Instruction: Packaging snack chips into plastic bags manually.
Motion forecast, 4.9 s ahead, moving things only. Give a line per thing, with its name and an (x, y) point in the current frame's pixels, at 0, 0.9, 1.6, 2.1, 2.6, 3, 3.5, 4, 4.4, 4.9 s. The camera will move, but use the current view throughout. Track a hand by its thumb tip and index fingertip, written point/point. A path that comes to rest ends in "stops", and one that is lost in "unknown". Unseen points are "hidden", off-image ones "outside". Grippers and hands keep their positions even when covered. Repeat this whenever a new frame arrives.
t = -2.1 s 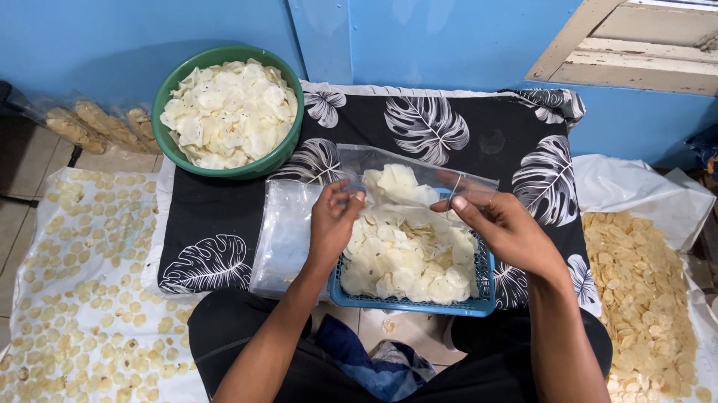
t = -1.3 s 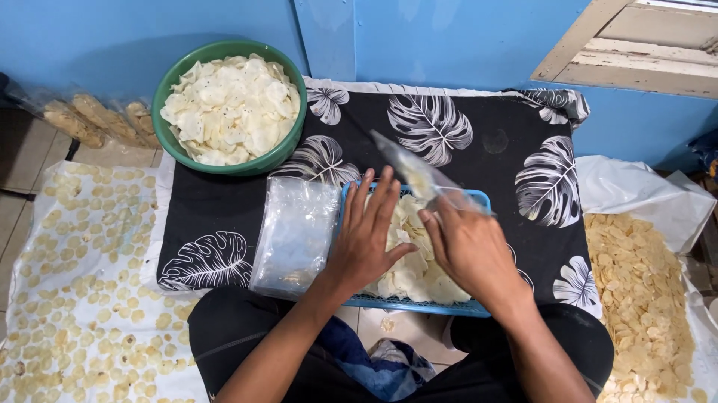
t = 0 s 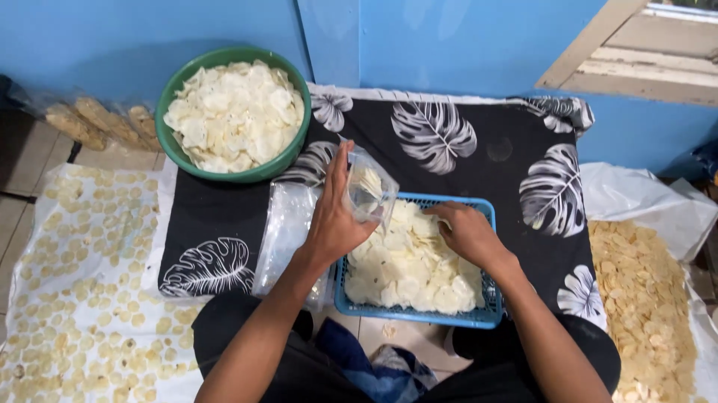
clear plastic bag of chips: (369, 190) (377, 199) (390, 204) (393, 207) (391, 203) (390, 204) (392, 204) (398, 207) (399, 208) (387, 198)
white round chip: hidden hidden (450, 178) (396, 210) hidden hidden hidden hidden hidden hidden
white round chip: hidden hidden hidden hidden hidden hidden (450, 217) (455, 215) (412, 212) hidden
left hand: (376, 210)/(345, 143) (386, 222)/(356, 156) (394, 229)/(369, 161) (397, 233)/(377, 162) (398, 227)/(368, 160) (398, 228)/(367, 163) (397, 228)/(370, 164) (397, 230)/(376, 164) (404, 235)/(384, 167) (403, 222)/(360, 156)
right hand: (443, 223)/(428, 211) (440, 211)/(431, 210) (462, 189)/(462, 181) (422, 211)/(417, 193) (473, 216)/(472, 212) (463, 222)/(462, 217) (461, 211)/(460, 208) (460, 206)/(468, 206) (424, 206)/(425, 200) (467, 185)/(457, 195)

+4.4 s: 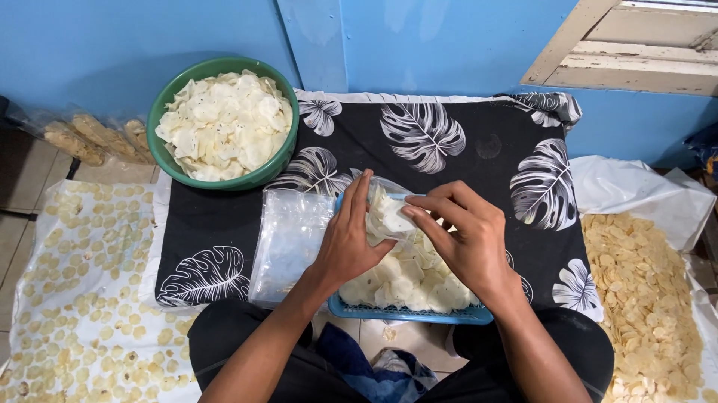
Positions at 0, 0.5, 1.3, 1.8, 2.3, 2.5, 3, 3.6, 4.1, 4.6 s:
clear plastic bag of chips: (387, 210) (375, 201) (362, 195) (370, 198) (375, 201) (376, 202) (382, 207) (387, 208) (378, 199) (346, 181)
white round chip: hidden hidden hidden hidden hidden hidden (438, 197) (411, 199) hidden hidden
left hand: (394, 237)/(371, 171) (392, 224)/(346, 161) (379, 219)/(325, 166) (376, 225)/(342, 161) (377, 226)/(351, 167) (378, 227)/(351, 167) (382, 233)/(360, 169) (384, 235)/(364, 170) (384, 230)/(341, 164) (370, 210)/(306, 158)
right hand: (408, 208)/(408, 201) (450, 185)/(441, 196) (443, 241)/(431, 228) (459, 215)/(451, 207) (446, 227)/(450, 223) (446, 228)/(447, 229) (438, 213)/(440, 204) (407, 228)/(415, 177) (434, 209)/(424, 189) (437, 230)/(433, 218)

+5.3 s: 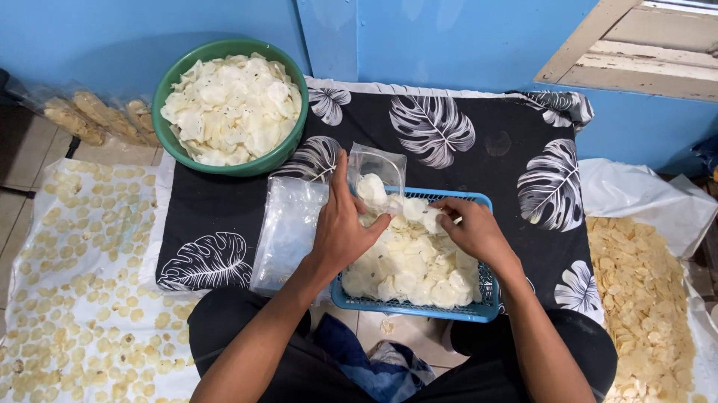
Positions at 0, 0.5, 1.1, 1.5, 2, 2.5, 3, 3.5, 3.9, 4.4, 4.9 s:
clear plastic bag of chips: (376, 184) (380, 186) (382, 186) (382, 187) (384, 187) (384, 186) (384, 187) (392, 193) (397, 194) (381, 186) (368, 174)
small bunch of white chips: hidden hidden hidden (437, 207) (431, 211) (430, 215) (431, 213) (448, 186) hidden hidden hidden
left hand: (383, 217)/(343, 153) (387, 217)/(350, 153) (387, 218)/(354, 154) (388, 219)/(353, 154) (388, 219)/(355, 157) (389, 219)/(356, 156) (389, 218)/(356, 156) (393, 222)/(365, 159) (397, 224)/(372, 160) (387, 211)/(342, 153) (382, 208)/(330, 146)
right hand: (441, 219)/(436, 208) (444, 218)/(434, 212) (434, 228)/(433, 213) (433, 218)/(427, 210) (428, 223)/(430, 207) (436, 216)/(417, 213) (432, 217)/(425, 189) (455, 188)/(471, 171) (415, 201)/(418, 191) (458, 184)/(452, 173) (432, 236)/(431, 225)

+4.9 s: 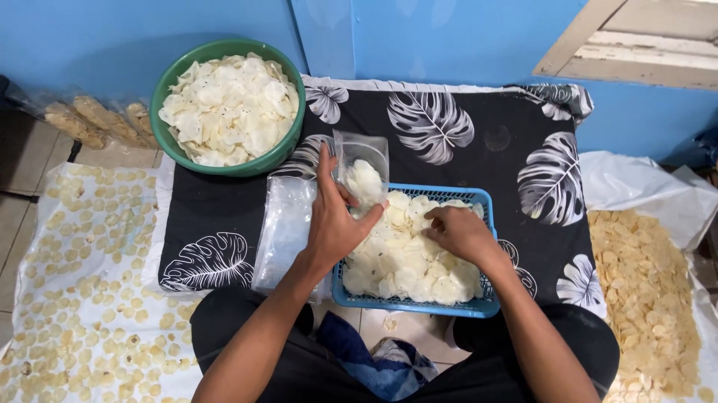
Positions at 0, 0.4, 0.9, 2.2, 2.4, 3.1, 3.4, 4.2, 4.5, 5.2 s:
clear plastic bag of chips: (362, 174) (371, 184) (381, 188) (391, 196) (358, 189) (365, 180) (371, 188) (378, 194) stops
left hand: (378, 206)/(323, 146) (389, 215)/(338, 151) (388, 219)/(349, 154) (394, 226)/(361, 161) (396, 207)/(313, 157) (380, 208)/(328, 148) (379, 215)/(339, 149) (383, 219)/(354, 163) stops
right hand: (431, 233)/(429, 223) (442, 226)/(438, 220) (431, 236)/(431, 237) (442, 182)/(438, 178) (449, 183)/(446, 178) (447, 203)/(445, 192) (440, 231)/(435, 226) (441, 210)/(437, 205) (440, 209)/(438, 208) (438, 212)/(443, 217)

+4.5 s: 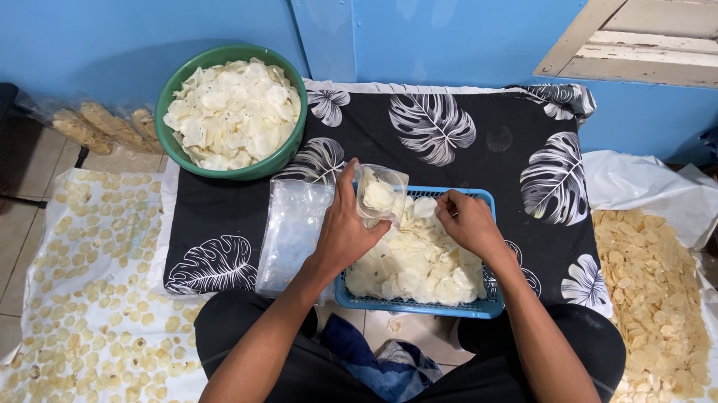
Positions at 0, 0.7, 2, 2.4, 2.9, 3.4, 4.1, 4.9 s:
clear plastic bag of chips: (381, 195) (383, 195) (393, 201) (387, 200) (371, 183) (390, 197) stops
left hand: (386, 220)/(357, 163) (386, 221)/(359, 165) (390, 228)/(369, 167) (391, 223)/(356, 160) (392, 209)/(339, 151) (393, 226)/(360, 159) (394, 227)/(365, 161) (394, 229)/(367, 162)
right hand: (443, 210)/(441, 209) (441, 213)/(446, 219) (425, 198)/(423, 187) (438, 194)/(426, 189) (441, 225)/(437, 221) (436, 232)/(437, 234) (438, 219)/(438, 212) (439, 214)/(441, 201)

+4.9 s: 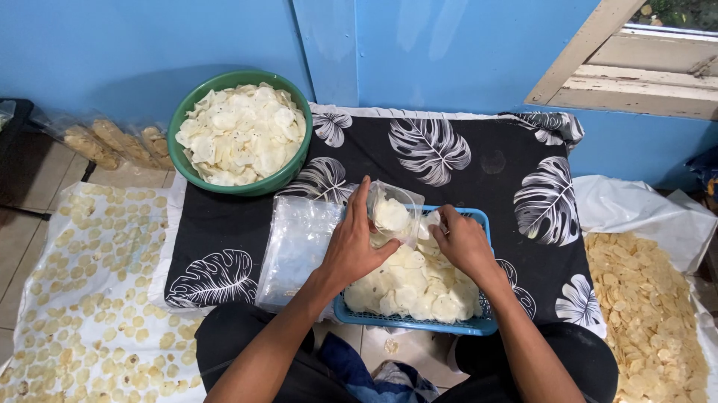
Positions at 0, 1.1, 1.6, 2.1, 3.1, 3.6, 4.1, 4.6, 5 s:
clear plastic bag of chips: (394, 214) (398, 219) (395, 217) (373, 201) (388, 202) (391, 206) (396, 210) (364, 206) (358, 201)
white round chip: (430, 224) (399, 219) hidden hidden hidden hidden hidden hidden hidden
left hand: (393, 243)/(369, 178) (396, 246)/(374, 182) (396, 243)/(367, 179) (391, 224)/(344, 168) (393, 233)/(361, 178) (394, 235)/(362, 179) (396, 241)/(372, 182) (397, 219)/(324, 171) (381, 215)/(326, 172)
right hand: (436, 230)/(439, 217) (423, 215)/(419, 199) (456, 199)/(450, 187) (441, 245)/(438, 239) (438, 244)/(435, 237) (462, 210)/(459, 202) (424, 211)/(417, 196) (454, 201)/(448, 187) (443, 232)/(442, 220)

